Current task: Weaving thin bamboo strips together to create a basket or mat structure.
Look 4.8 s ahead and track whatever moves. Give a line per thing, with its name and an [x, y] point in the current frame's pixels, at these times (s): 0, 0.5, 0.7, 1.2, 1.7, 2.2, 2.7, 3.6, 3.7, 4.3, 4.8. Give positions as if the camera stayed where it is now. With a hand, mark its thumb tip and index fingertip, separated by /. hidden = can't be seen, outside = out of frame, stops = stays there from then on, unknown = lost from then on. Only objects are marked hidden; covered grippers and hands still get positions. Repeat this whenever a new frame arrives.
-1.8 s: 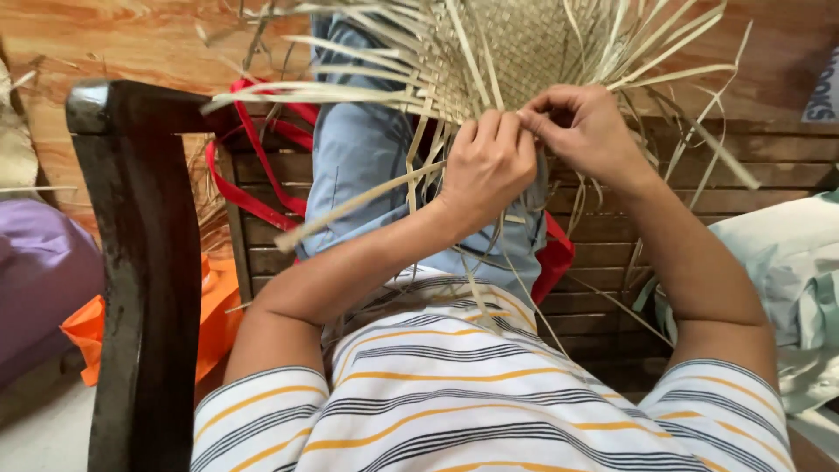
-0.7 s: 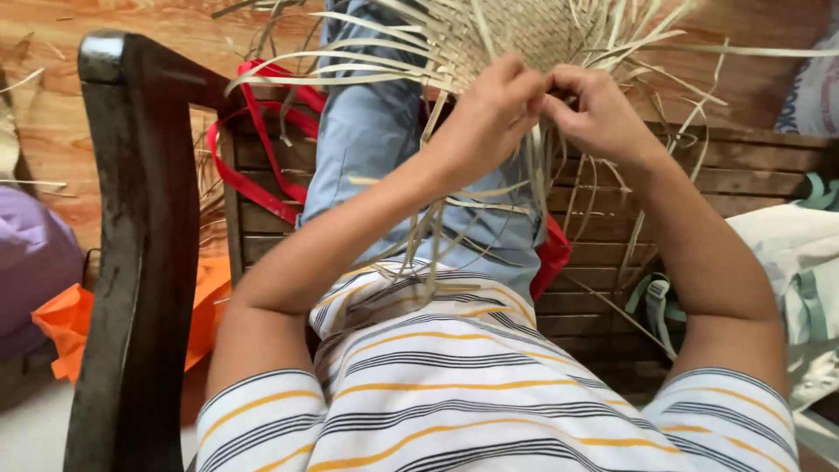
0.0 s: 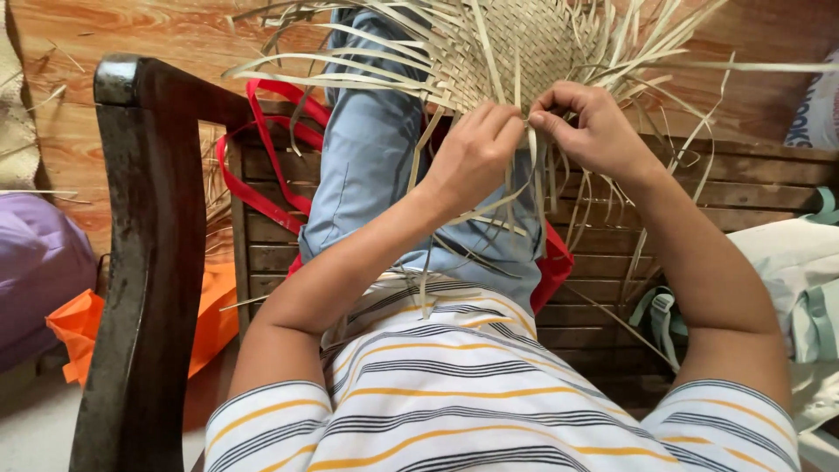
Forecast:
partly woven bamboo strip basket: [511, 50] [524, 47] [532, 36] [526, 36] [509, 51] [508, 50] [520, 45] [512, 38] [514, 39] stops
left hand: [515, 140]/[517, 130] [507, 102]/[517, 98] [522, 68]/[504, 72] [493, 88]/[495, 81] [505, 145]/[503, 136] [532, 221]/[554, 227] [512, 161]/[524, 143] [520, 112]/[512, 93] [525, 116]/[510, 103] [507, 136]/[527, 110] [505, 129]/[500, 126]
right hand: [536, 121]/[532, 123] [541, 126]/[526, 109] [521, 133]/[530, 130] [520, 126]/[508, 115] [514, 123]/[512, 123] [508, 124]/[505, 118] [518, 124]/[504, 98] [512, 128]/[507, 104] [518, 123]/[512, 125] [516, 124]/[513, 120] [515, 125]/[501, 100]

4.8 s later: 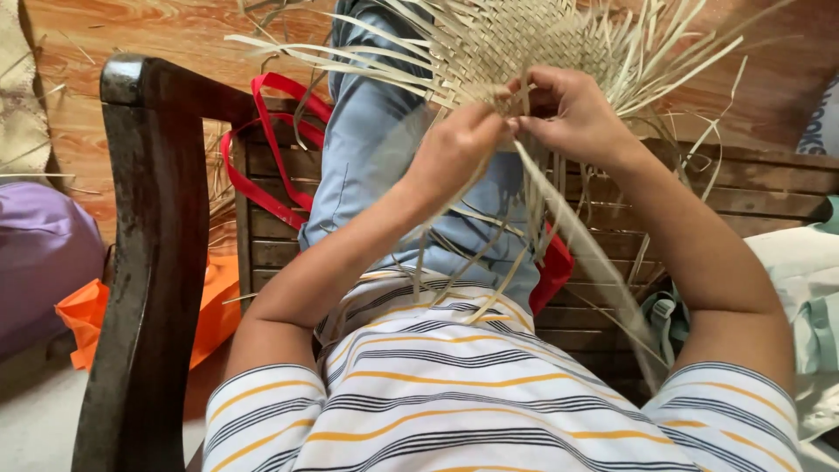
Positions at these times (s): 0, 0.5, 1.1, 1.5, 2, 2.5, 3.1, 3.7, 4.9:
partly woven bamboo strip basket: [518, 45] [515, 36] [522, 52] [519, 49] [531, 19] [515, 45] [541, 26] [558, 55] [523, 53]
left hand: [507, 130]/[501, 127] [506, 112]/[491, 105] [478, 163]/[499, 125] [480, 115]/[480, 113] [544, 51]/[534, 73] [487, 165]/[472, 156] [537, 87]/[544, 80] [481, 114]/[489, 112] [487, 127]/[475, 112]
right hand: [517, 125]/[503, 101] [506, 131]/[505, 123] [515, 137]/[501, 128] [510, 144]/[493, 127] [494, 142]/[487, 127] [503, 138]/[503, 126] [501, 140]/[515, 107] [456, 161]/[460, 140] [535, 38]/[539, 31]

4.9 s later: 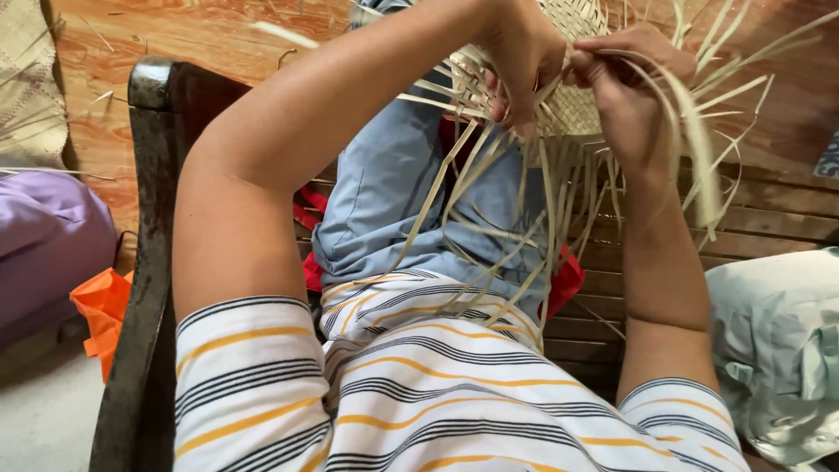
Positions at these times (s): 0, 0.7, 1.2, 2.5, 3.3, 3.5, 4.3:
partly woven bamboo strip basket: [561, 66] [588, 80] [577, 52] [580, 55] [578, 46] [562, 59] [561, 66]
left hand: [517, 137]/[506, 120] [530, 142]/[526, 133] [517, 126]/[522, 123] [524, 104]/[527, 120] [568, 134]/[562, 109] [556, 134]/[561, 138] [488, 196]/[462, 204]
right hand: [575, 51]/[581, 45] [499, 163]/[502, 149] [539, 149]/[545, 147] outside [560, 140]/[564, 139] [576, 141]/[566, 137] [575, 141]/[569, 139]

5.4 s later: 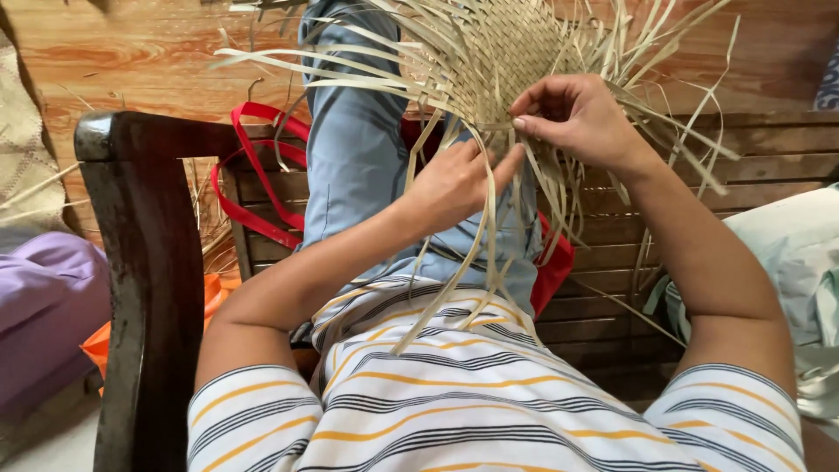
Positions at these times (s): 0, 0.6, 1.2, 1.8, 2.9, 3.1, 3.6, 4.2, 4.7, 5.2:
partly woven bamboo strip basket: [505, 59] [507, 49] [499, 57] [493, 61] [502, 47] [500, 48] [500, 40] [500, 62] [498, 37] [504, 62]
left hand: [493, 182]/[519, 145] [502, 111]/[513, 79] [507, 158]/[513, 153] [502, 153]/[498, 151] [505, 142]/[510, 132] [505, 129]/[508, 119] [516, 111]/[513, 78] [519, 171]/[531, 154] [507, 85]/[545, 31] [513, 155]/[555, 121]
right hand: [519, 128]/[513, 113] [520, 136]/[505, 128] [505, 134]/[500, 140] [520, 134]/[510, 124] [532, 129]/[517, 114] [529, 133]/[517, 110] [517, 139]/[509, 124] [512, 137]/[512, 131] [506, 141]/[503, 133] [523, 152]/[509, 132]

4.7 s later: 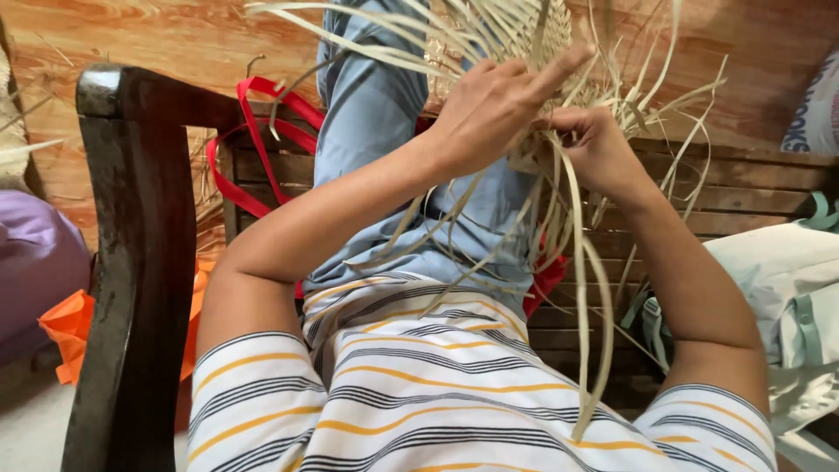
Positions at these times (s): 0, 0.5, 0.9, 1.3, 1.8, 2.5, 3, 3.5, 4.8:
partly woven bamboo strip basket: [531, 46] [532, 71] [531, 48] [540, 75] [542, 53] [543, 53] [533, 66] [531, 61] [523, 69]
left hand: [533, 94]/[582, 45] [532, 164]/[580, 135] [580, 110]/[575, 126] [500, 105]/[532, 70] [532, 123]/[551, 130] [555, 93]/[546, 101] [430, 63]/[429, 52] [442, 98]/[449, 86] [461, 143]/[457, 138]
right hand: [525, 150]/[522, 141] [537, 162]/[525, 141] [565, 96]/[525, 120] [525, 161]/[520, 148] [515, 172]/[532, 120] [499, 137]/[568, 71] [506, 151]/[509, 134] [496, 157]/[502, 142] [480, 156]/[495, 146]

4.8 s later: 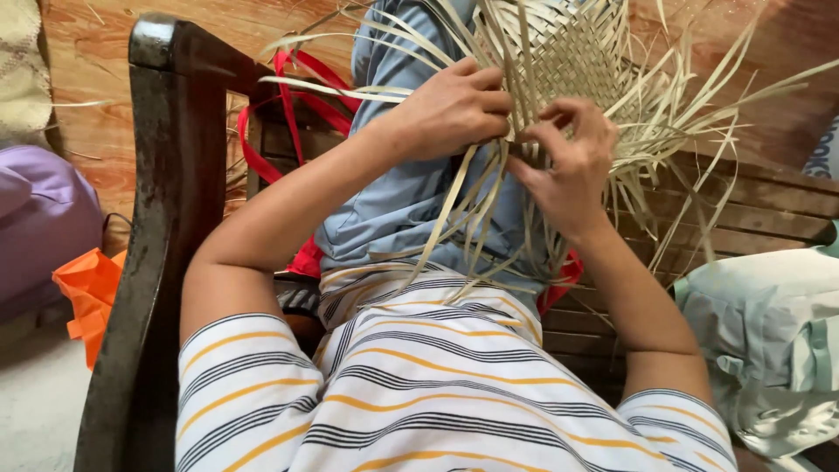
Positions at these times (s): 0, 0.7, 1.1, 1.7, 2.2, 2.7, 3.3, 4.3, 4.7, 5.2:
partly woven bamboo strip basket: [561, 66] [582, 71] [564, 63] [585, 63] [584, 62] [584, 72] [569, 86] [571, 87] [576, 59] [568, 54]
left hand: [489, 136]/[485, 130] [508, 110]/[559, 113] [534, 138]/[545, 124] [524, 119]/[526, 125] [535, 128]/[537, 122] [536, 128]/[539, 125] [561, 155]/[553, 160] [551, 170]/[556, 163] [550, 116]/[559, 109] [553, 127]/[578, 129]
right hand: [505, 151]/[523, 141] [534, 148]/[537, 132] [543, 149]/[550, 140] [559, 140]/[567, 134] [559, 135]/[570, 140] [552, 158]/[553, 152] [576, 153]/[560, 144] [567, 161]/[554, 144] [560, 162]/[552, 143] [568, 146]/[560, 157]

